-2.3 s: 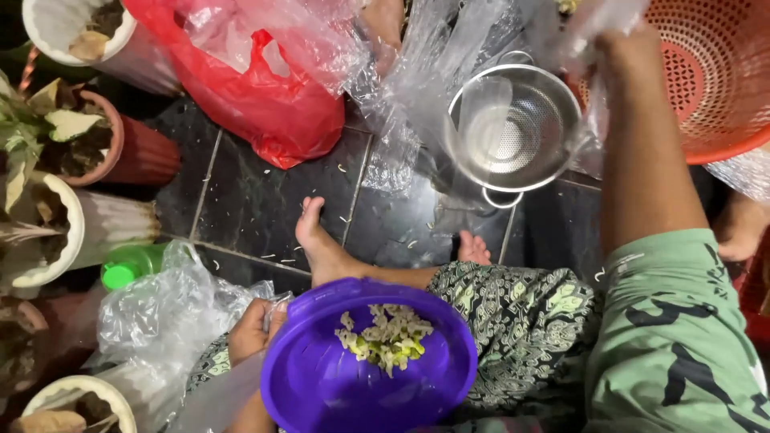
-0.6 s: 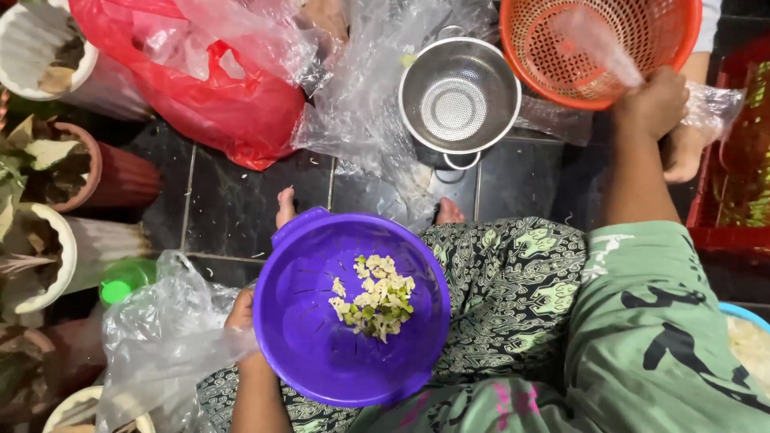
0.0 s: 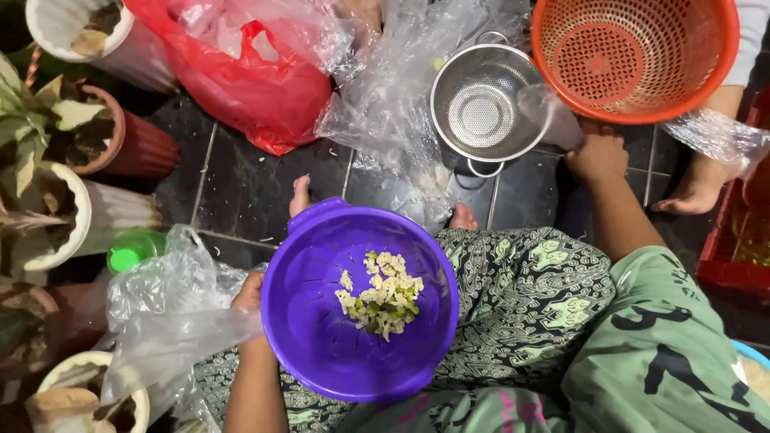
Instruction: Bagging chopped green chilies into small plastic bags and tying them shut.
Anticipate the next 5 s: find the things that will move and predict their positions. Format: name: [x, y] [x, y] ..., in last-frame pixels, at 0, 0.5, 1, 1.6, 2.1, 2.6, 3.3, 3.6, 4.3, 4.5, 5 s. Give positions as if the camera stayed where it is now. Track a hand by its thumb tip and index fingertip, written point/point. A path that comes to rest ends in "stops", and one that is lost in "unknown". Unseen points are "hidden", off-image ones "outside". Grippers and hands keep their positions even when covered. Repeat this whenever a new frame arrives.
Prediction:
purple plastic colander: [360, 301] [366, 294] [375, 283] [344, 292] [354, 292] [378, 279] [372, 358] [379, 364] stops
small clear plastic bag: [180, 340] [193, 332] [207, 315] [180, 328] [194, 335] [222, 307] [272, 346] [304, 346] [304, 322] [281, 384] [367, 413]
long clear plastic strip: [547, 114] [651, 82] [464, 22] hidden hidden hidden hidden hidden hidden hidden hidden
clear plastic scrap: [559, 136] [556, 177] [431, 92] hidden hidden hidden hidden hidden hidden hidden hidden
crinkled shiny plastic wrapper: [718, 138] [718, 138] [718, 138] [718, 130] [720, 135] [557, 53] hidden hidden hidden hidden hidden
chopped green chilies: [381, 296] [386, 289] [392, 283] [373, 287] [378, 290] [393, 281] [384, 366] [373, 369] stops
left hand: [267, 296]/[273, 288] [288, 304]/[280, 289] [302, 297]/[287, 279] [296, 295]/[287, 284] [292, 285]/[284, 284] [287, 281]/[287, 288] [245, 294]/[242, 300] [227, 325]/[221, 329] [188, 357]/[183, 336] [212, 423]/[194, 432] outside
right hand: [564, 154]/[585, 126] [591, 180]/[579, 174] [439, 43]/[441, 45] [671, 130]/[713, 117] [708, 159]/[729, 143] [547, 117]/[553, 75] [454, 350]/[459, 303] [575, 391]/[587, 347] unknown

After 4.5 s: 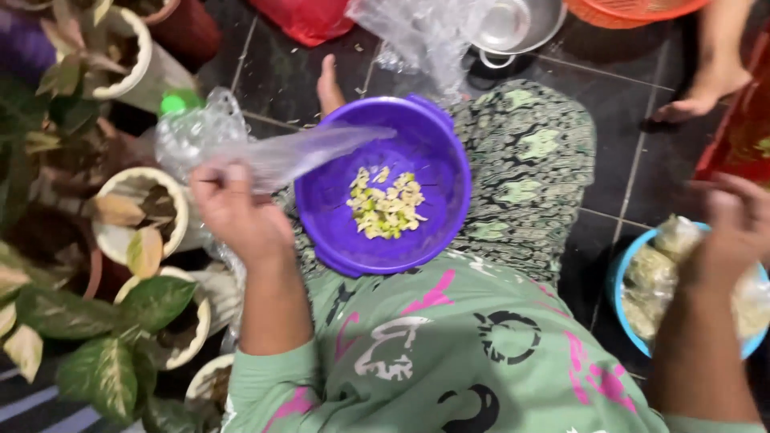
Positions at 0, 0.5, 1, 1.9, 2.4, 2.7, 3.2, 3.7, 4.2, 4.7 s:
small clear plastic bag: [301, 153] [370, 183] [387, 212] [398, 205] [396, 226] [419, 236] [370, 213] [402, 221] [398, 215] [409, 187]
left hand: [243, 165]/[228, 169] [401, 237]/[379, 229] [401, 248]/[389, 253] [396, 241]/[401, 235] [403, 249]/[403, 273] [401, 243]/[404, 269] [369, 211]/[384, 228] [396, 227]/[385, 207] [410, 244]/[375, 190] [382, 233]/[372, 210]
right hand: [704, 195]/[702, 193] [383, 233]/[392, 215] [411, 257]/[421, 243] [424, 231]/[427, 229] [425, 247]/[425, 260] [443, 257]/[430, 269] [406, 257]/[400, 236] [419, 226]/[434, 238] [406, 237]/[420, 249] [405, 242]/[425, 249]

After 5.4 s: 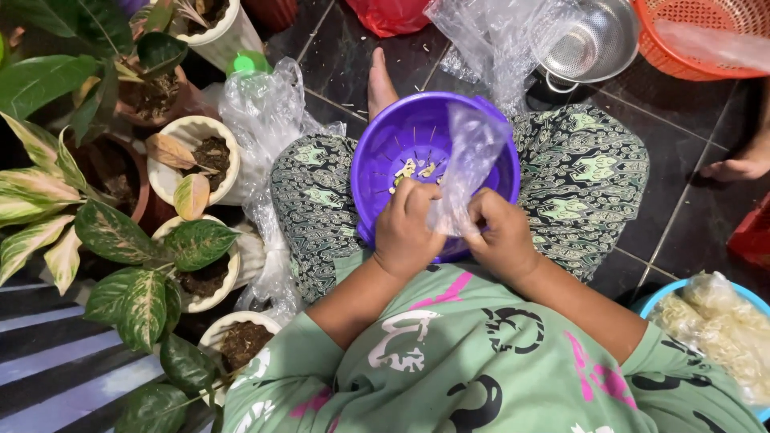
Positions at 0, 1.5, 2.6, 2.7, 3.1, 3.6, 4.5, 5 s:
small clear plastic bag: [466, 168] [373, 178] [422, 190] [419, 193] [391, 177] [379, 173] [426, 190] [423, 193]
chopped green chilies: [415, 174] [416, 209] [441, 193] [429, 194] [424, 213] [420, 212] [442, 176] [421, 191]
left hand: [431, 205]/[434, 198] [398, 199]/[357, 145] [440, 204]/[422, 163] [446, 206]/[427, 167] [413, 196]/[388, 156] [403, 189]/[371, 150] [446, 208]/[421, 165] [448, 206]/[426, 167]
right hand: [462, 215]/[477, 222] [423, 233]/[422, 190] [444, 190]/[443, 182] [431, 195]/[428, 188] [452, 175]/[441, 162] [433, 218]/[422, 201] [439, 175]/[429, 158] [439, 191]/[427, 164]

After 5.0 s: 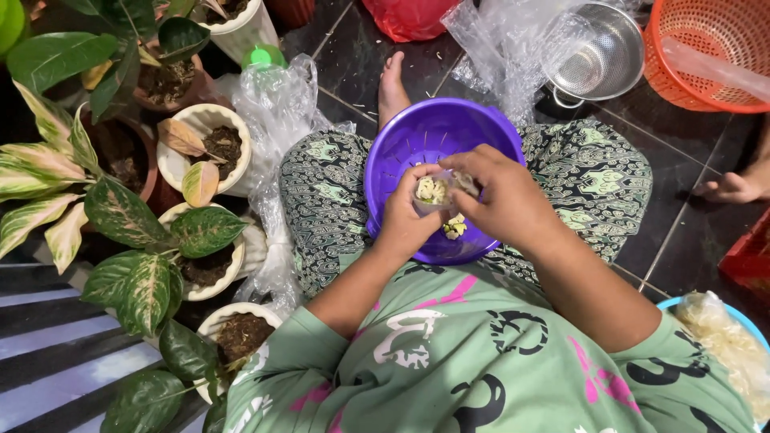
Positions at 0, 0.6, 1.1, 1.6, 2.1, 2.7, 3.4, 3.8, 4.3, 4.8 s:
small clear plastic bag: [436, 192] [439, 192] [449, 198] [458, 202] [459, 198] [482, 179] [460, 184] [465, 179] [464, 181] [455, 192]
chopped green chilies: [438, 189] [438, 190] [449, 193] [459, 195] [461, 197] [485, 178] [461, 183] [464, 181] [468, 178] [461, 183]
left hand: [459, 208]/[439, 168] [451, 213]/[437, 168] [444, 202]/[438, 178] [441, 192]/[439, 185] [443, 189]/[445, 185] [456, 170]/[455, 163] [439, 175]/[439, 160] [450, 192]/[436, 194] [445, 189]/[442, 194] [442, 195]/[439, 199]
right hand: [453, 191]/[443, 164] [467, 187]/[463, 180] [459, 207]/[464, 188] [475, 195]/[477, 177] [479, 200]/[476, 174] [505, 173]/[499, 143] [485, 173]/[486, 169] [487, 173]/[488, 175] [489, 181]/[492, 179] [487, 182]/[491, 184]

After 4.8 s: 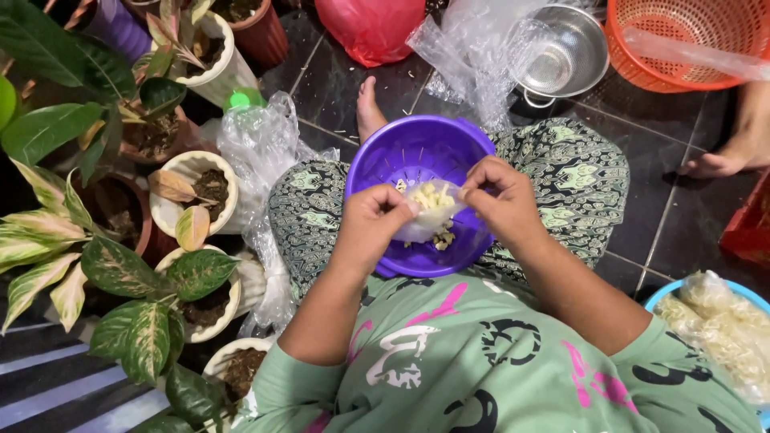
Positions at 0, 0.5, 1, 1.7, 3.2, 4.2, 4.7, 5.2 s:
small clear plastic bag: [430, 207] [427, 195] [416, 216] [423, 220] [407, 204] [406, 198] [419, 214] [416, 206]
chopped green chilies: [431, 200] [426, 198] [409, 221] [411, 224] [404, 200] [404, 225] stops
left hand: [416, 212]/[415, 216] [402, 205]/[403, 206] [390, 216]/[386, 217] [410, 212]/[412, 206] [388, 186]/[390, 189] [386, 182]/[390, 182] [400, 192]/[402, 190] [394, 189]/[397, 185]
right hand: [460, 193]/[465, 194] [463, 175]/[463, 177] [428, 242]/[437, 213] [430, 230]/[428, 220] [441, 165]/[432, 156] [445, 208]/[439, 174] [427, 235]/[437, 222] [458, 199]/[453, 192]

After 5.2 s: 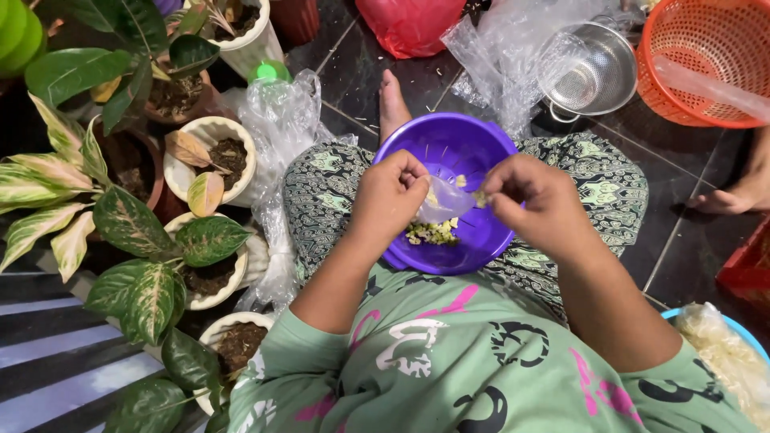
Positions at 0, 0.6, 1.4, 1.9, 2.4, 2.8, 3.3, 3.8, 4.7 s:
small clear plastic bag: [442, 201] [450, 206] [464, 182] [373, 142] [375, 147] [410, 146] [420, 168] [436, 206] [454, 195]
chopped green chilies: [431, 223] [426, 230] [441, 227] [396, 190] [402, 194] [429, 195] [432, 210] [460, 225] [453, 233]
left hand: [422, 181]/[425, 178] [433, 184]/[436, 179] [442, 189]/[452, 197] [374, 161]/[392, 168] [389, 169]/[397, 167] [421, 177]/[423, 163] [436, 196]/[427, 174] [453, 225]/[449, 191] [461, 211]/[465, 210]
right hand: [485, 200]/[482, 192] [445, 224]/[441, 189] [492, 152]/[493, 150] [444, 217]/[440, 193] [422, 243]/[416, 223] [445, 242]/[438, 225] [476, 201]/[469, 184] [484, 184]/[474, 188] [451, 198]/[450, 176]

